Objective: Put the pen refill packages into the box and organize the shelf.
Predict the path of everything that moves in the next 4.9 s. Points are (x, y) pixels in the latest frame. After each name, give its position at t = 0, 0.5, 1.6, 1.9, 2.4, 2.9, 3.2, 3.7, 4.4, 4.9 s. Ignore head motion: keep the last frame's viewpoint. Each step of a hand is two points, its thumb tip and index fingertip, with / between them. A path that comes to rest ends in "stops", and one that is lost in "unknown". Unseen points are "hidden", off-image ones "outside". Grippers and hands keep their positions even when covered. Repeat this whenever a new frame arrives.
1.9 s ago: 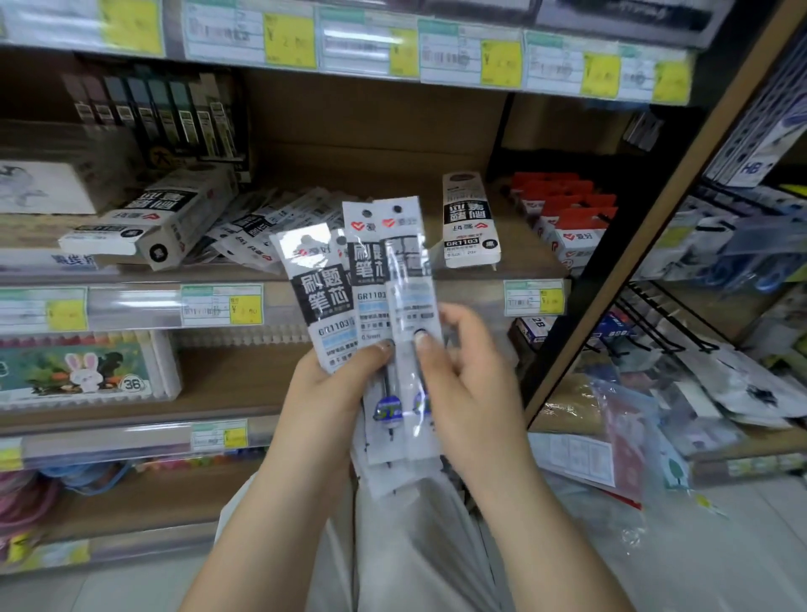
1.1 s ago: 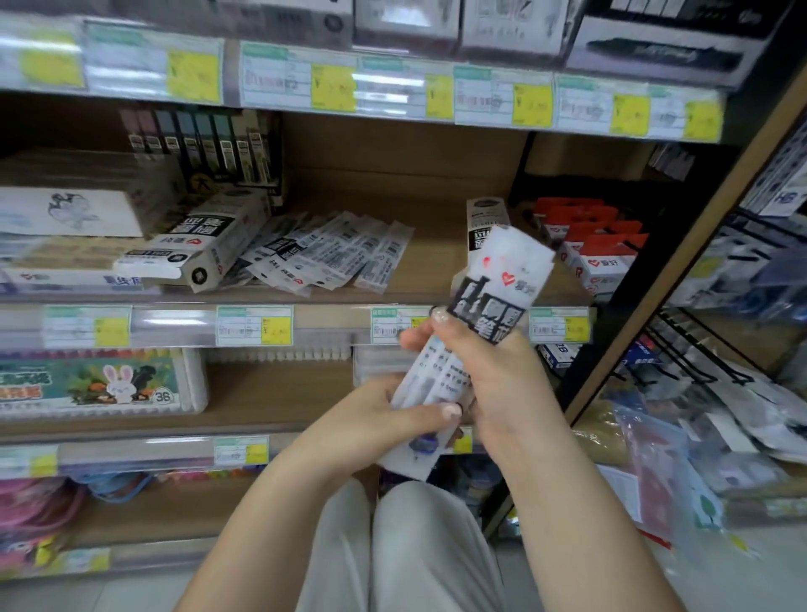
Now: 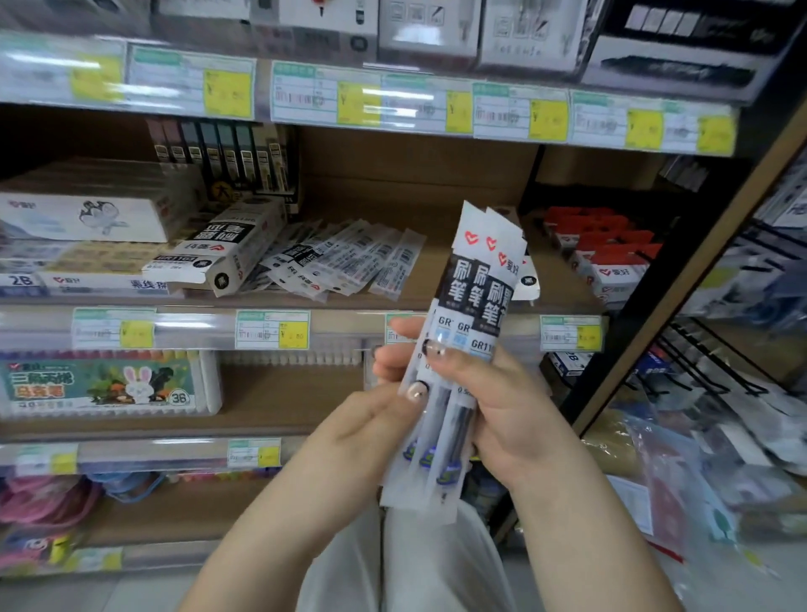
bunch of pen refill packages: (454, 360) (462, 358) (441, 349) (441, 351) (457, 354) (460, 365) (454, 366) (454, 371) (459, 368) (458, 362)
single pen refill package: hidden hidden hidden hidden hidden hidden hidden (500, 399) (516, 387) (521, 386)
left hand: (423, 386)/(461, 409) (441, 398)/(456, 408) (437, 397)/(437, 365) (437, 402)/(441, 372) (458, 402)/(456, 385) (404, 382)/(428, 397) (403, 384)/(423, 409) (430, 406)/(447, 388) (439, 405)/(445, 385) (442, 413)/(436, 378)
right hand: (421, 348)/(395, 325) (440, 360)/(425, 308) (458, 345)/(455, 313) (451, 346)/(445, 312) (454, 352)/(439, 328) (457, 352)/(461, 337) (455, 350)/(456, 330) (452, 356)/(450, 329) (452, 351)/(468, 315) (490, 329)/(477, 315)

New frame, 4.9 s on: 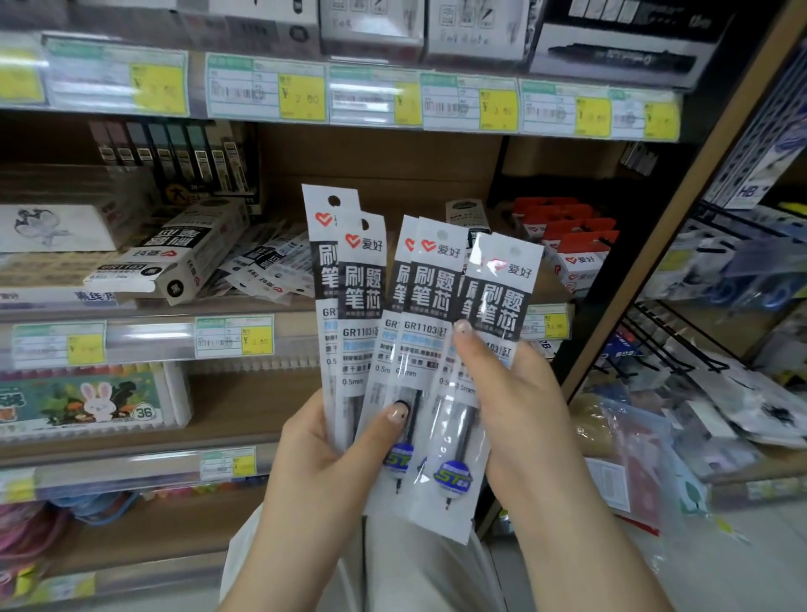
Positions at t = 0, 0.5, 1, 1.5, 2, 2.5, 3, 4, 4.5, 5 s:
bunch of pen refill packages: (419, 360) (427, 369) (328, 363) (302, 299) (363, 296) (348, 306) (387, 313) (466, 304) (490, 332) (526, 406)
single pen refill package: (479, 381) (465, 394) (453, 365) (421, 287) (418, 283) (413, 276) stops
open black-and-white refill box: (174, 249) (174, 249) (174, 249) (174, 249) (174, 249) (174, 249) (174, 249) hidden hidden (406, 513)
left hand: (404, 413)/(399, 377) (424, 433)/(426, 389) (336, 398)/(334, 375) (308, 340)/(306, 328) (355, 339)/(367, 315) (339, 346)/(359, 345) (355, 339)/(375, 381) unknown
right hand: (449, 325)/(436, 312) (479, 318)/(450, 302) (451, 297)/(427, 277) (401, 230)/(427, 192) (319, 312)/(313, 295) (310, 313)/(287, 288) (347, 323)/(320, 289) (428, 309)/(418, 278) (452, 346)/(446, 319) (489, 414)/(464, 376)

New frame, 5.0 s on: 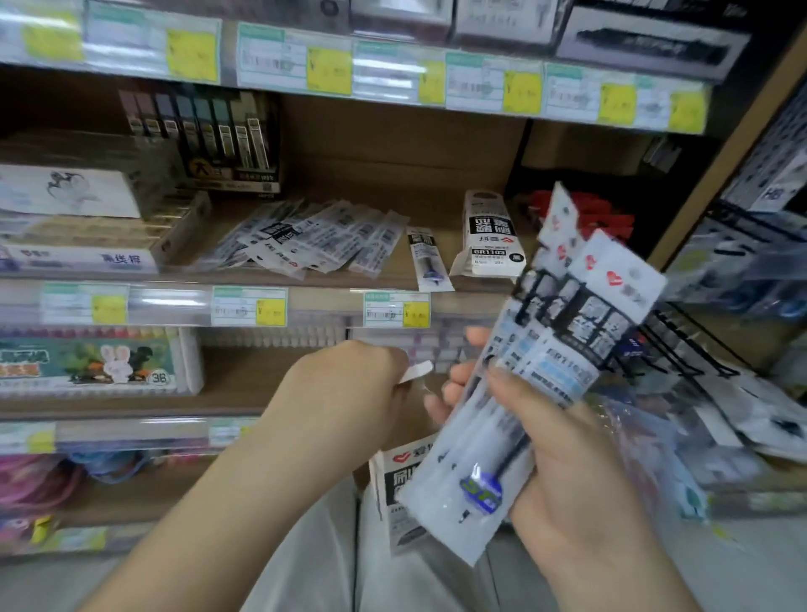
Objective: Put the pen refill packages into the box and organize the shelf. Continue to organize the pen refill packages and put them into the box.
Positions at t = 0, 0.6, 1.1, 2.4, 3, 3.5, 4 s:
bunch of pen refill packages: (530, 379) (612, 364) (569, 330) hidden hidden (180, 213) hidden
open black-and-white refill box: (406, 480) (428, 470) (426, 468) hidden hidden (178, 208) (228, 221)
pile of loose pen refill packages: (309, 237) (309, 237) (309, 237) (309, 237) (322, 230) (337, 230) (382, 229)
left hand: (404, 368)/(378, 387) (407, 392)/(400, 407) (411, 391)/(401, 410) unknown
right hand: (493, 384)/(470, 347) (546, 322)/(539, 317) (459, 354)/(459, 339) (442, 291)/(428, 248) (258, 243)/(257, 214) (209, 256)/(236, 270) (299, 255)/(313, 256)

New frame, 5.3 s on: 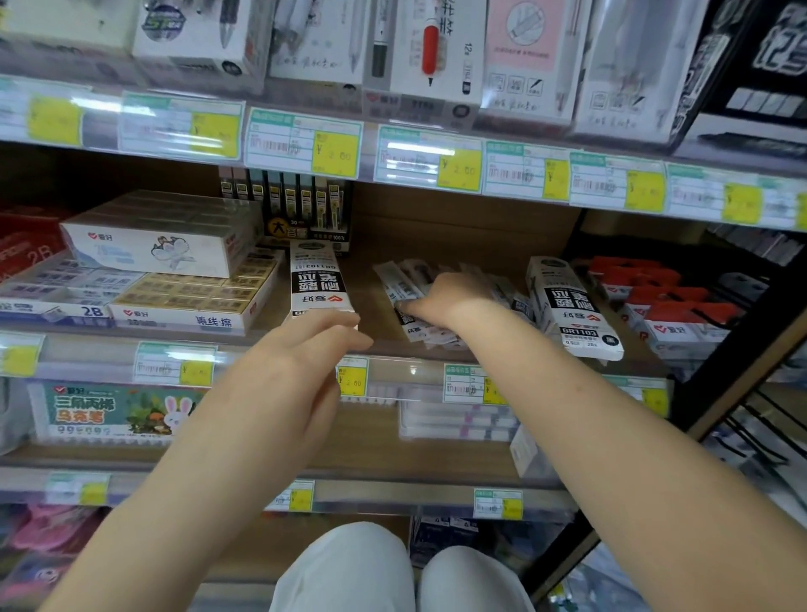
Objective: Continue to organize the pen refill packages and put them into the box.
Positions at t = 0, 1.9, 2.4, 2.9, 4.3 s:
pile of loose pen refill packages: (460, 300) (512, 330) stops
bunch of pen refill packages: hidden (520, 386) (532, 483) (534, 463) (564, 506)
left hand: (319, 385)/(367, 352) (517, 444)/(528, 415) unknown
right hand: (397, 301)/(433, 300) (481, 416)/(483, 369) (529, 456)/(490, 422) (534, 474)/(513, 445) (592, 463)/(551, 440)

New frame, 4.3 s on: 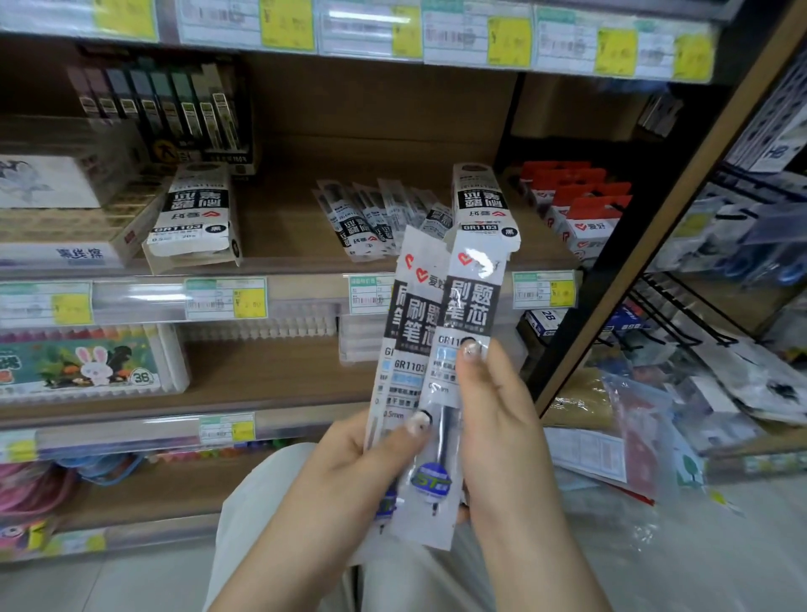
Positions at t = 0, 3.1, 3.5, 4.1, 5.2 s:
bunch of pen refill packages: (431, 385) (521, 254) (491, 246) (445, 317) (463, 317)
pair of pen refill packages: hidden hidden (358, 228) (395, 265) (425, 300)
right hand: (456, 342)/(421, 326) (497, 246)/(473, 236) (446, 256)/(418, 253) (411, 305)/(389, 325) (465, 298)/(436, 276)

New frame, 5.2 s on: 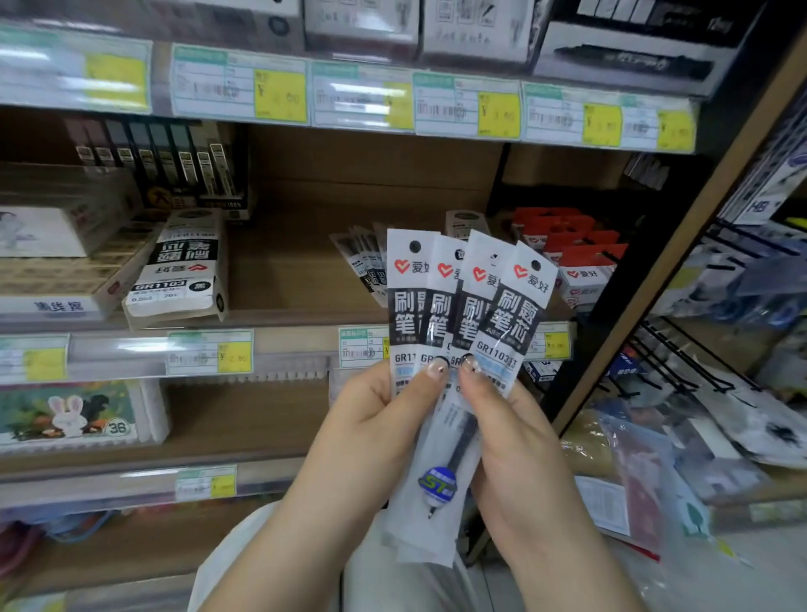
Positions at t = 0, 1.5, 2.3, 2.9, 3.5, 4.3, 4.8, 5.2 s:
bunch of pen refill packages: (456, 385) (478, 378) (485, 379) (490, 380) (597, 365) (599, 386) (580, 394) (568, 392)
pair of pen refill packages: (416, 366) (426, 371) (429, 377) (429, 378) (539, 354) (534, 376) (519, 384) (505, 387)
single pen refill package: hidden hidden hidden hidden hidden (352, 240) (358, 229) (364, 253)
left hand: (441, 363)/(476, 368) (450, 390)/(459, 374) (472, 403)/(499, 365) (500, 442)/(510, 387) (523, 389)/(527, 393) (390, 268)/(378, 275) (332, 232)/(340, 240) (259, 233)/(273, 227)
right hand: (458, 365)/(428, 340) (485, 365)/(467, 336) (495, 374)/(476, 332) (494, 368)/(478, 329) (547, 366)/(529, 323) (554, 389)/(567, 334) (540, 396)/(549, 344) (532, 393)/(540, 345)

